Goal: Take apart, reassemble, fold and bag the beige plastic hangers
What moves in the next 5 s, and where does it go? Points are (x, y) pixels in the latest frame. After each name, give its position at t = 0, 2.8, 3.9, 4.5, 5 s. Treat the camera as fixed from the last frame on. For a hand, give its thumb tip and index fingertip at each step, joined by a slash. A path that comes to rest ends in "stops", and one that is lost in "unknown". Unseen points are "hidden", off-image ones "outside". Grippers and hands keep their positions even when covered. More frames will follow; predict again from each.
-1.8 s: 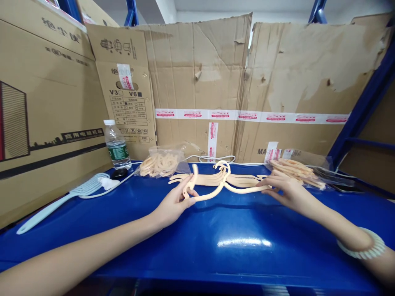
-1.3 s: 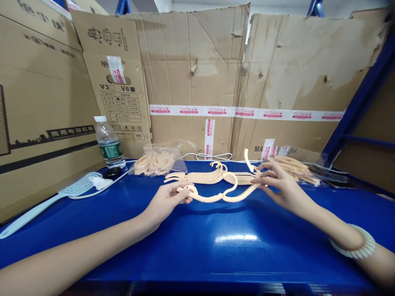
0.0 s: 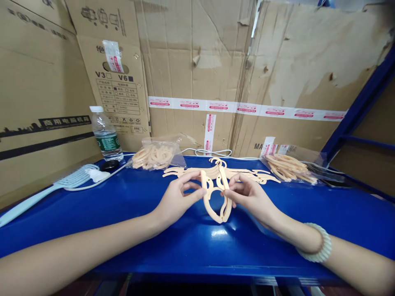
beige folding plastic hanger: (217, 201) (212, 209) stops
left hand: (208, 187)/(206, 172) (198, 204)/(204, 203) (198, 205)/(204, 201) (199, 205)/(203, 201) (196, 203)/(202, 196)

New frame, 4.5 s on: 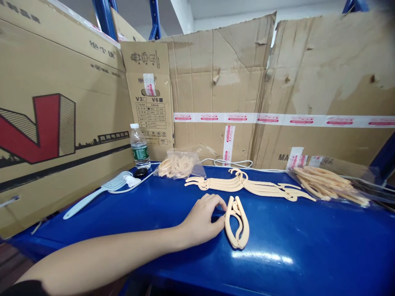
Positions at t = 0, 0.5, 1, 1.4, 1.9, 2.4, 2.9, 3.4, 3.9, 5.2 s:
beige folding plastic hanger: (243, 185) (243, 185) (245, 186) (244, 181) (248, 175) (241, 178) (241, 180) (236, 177) (242, 199) (247, 219)
left hand: (223, 218)/(227, 214) (220, 216)/(226, 209) (220, 211)/(225, 202) (219, 204)/(221, 197) (216, 196)/(204, 177) (218, 193)/(215, 184) (218, 190)/(217, 189) (217, 189)/(215, 189) (219, 191)/(215, 186) (237, 214)/(239, 206)

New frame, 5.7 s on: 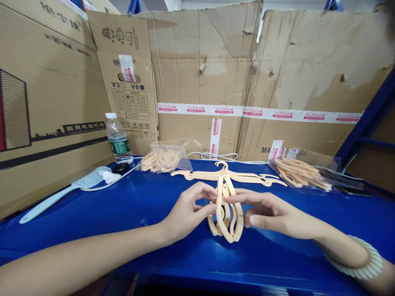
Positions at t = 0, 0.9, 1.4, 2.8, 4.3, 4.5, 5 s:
beige folding plastic hanger: (218, 219) (216, 209) (212, 205) stops
beige folding plastic hanger: (230, 210) (238, 211) (234, 208) stops
left hand: (218, 207)/(218, 199) (216, 232)/(226, 225) (214, 226)/(224, 218) (209, 196)/(206, 200) (197, 190)/(201, 193) (199, 188)/(201, 193) (199, 186)/(201, 194)
right hand: (248, 221)/(226, 202) (246, 225)/(232, 201) (241, 221)/(229, 201) (245, 213)/(231, 198) (248, 215)/(232, 200) (248, 213)/(234, 199) (260, 185)/(255, 179)

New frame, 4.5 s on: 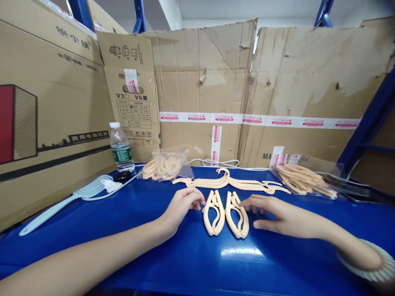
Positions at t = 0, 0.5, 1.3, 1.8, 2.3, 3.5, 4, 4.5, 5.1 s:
beige folding plastic hanger: (228, 182) (228, 182) (228, 182) (231, 183) (240, 167) (233, 185) (233, 183) (230, 179) (230, 214)
left hand: (201, 196)/(203, 201) (201, 195)/(203, 203) (202, 196)/(204, 203) (203, 196)/(205, 203) (201, 193)/(203, 198) (206, 189)/(204, 184) (206, 188)/(204, 184) (205, 186)/(199, 180) (212, 195)/(209, 194)
right hand: (252, 223)/(237, 208) (264, 192)/(258, 187) (262, 191)/(255, 188) (257, 193)/(260, 194) (266, 186)/(273, 186) (267, 183)/(264, 183) (267, 182)/(262, 181) (263, 182)/(258, 176) (252, 207)/(249, 202)

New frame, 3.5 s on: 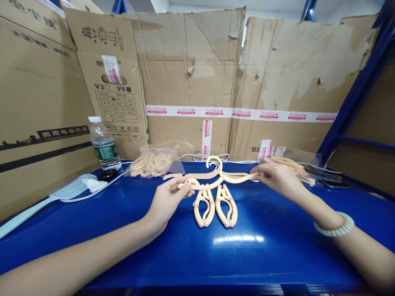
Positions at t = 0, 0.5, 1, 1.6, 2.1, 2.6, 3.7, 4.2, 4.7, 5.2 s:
beige folding plastic hanger: (221, 178) (221, 176) (218, 172) (217, 206) (217, 197) (216, 191) (218, 195) (218, 207) (223, 191) (247, 193)
left hand: (195, 183)/(193, 179) (195, 182)/(193, 178) (194, 181)/(188, 175) (201, 189)/(198, 188) (203, 196)/(199, 184) (207, 208)/(213, 191) (207, 220)/(214, 192) (207, 232)/(211, 201) (208, 211)/(214, 189) (209, 235)/(224, 208)
right hand: (254, 175)/(251, 175) (254, 173)/(250, 173) (250, 174)/(245, 168) (239, 198)/(237, 193) (239, 216)/(221, 192) (239, 213)/(220, 188) (241, 213)/(224, 195) (241, 225)/(220, 211) (244, 213)/(225, 194) (249, 190)/(246, 197)

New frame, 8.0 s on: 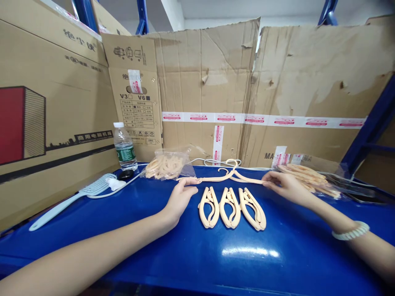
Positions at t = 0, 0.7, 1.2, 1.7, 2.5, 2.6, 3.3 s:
beige folding plastic hanger: (233, 173) (238, 165) (226, 176) (228, 178) (223, 174) (227, 179) (228, 212)
left hand: (197, 189)/(198, 183) (200, 191)/(196, 173) (209, 197)/(206, 182) (209, 193)/(204, 182) (204, 188)/(197, 178) (204, 188)/(197, 178) (220, 204)/(216, 195)
right hand: (262, 183)/(263, 184) (270, 180)/(266, 178) (261, 190)/(254, 190) (273, 179)/(266, 180) (261, 184)/(257, 177) (264, 181)/(259, 174) (243, 217)/(234, 211)

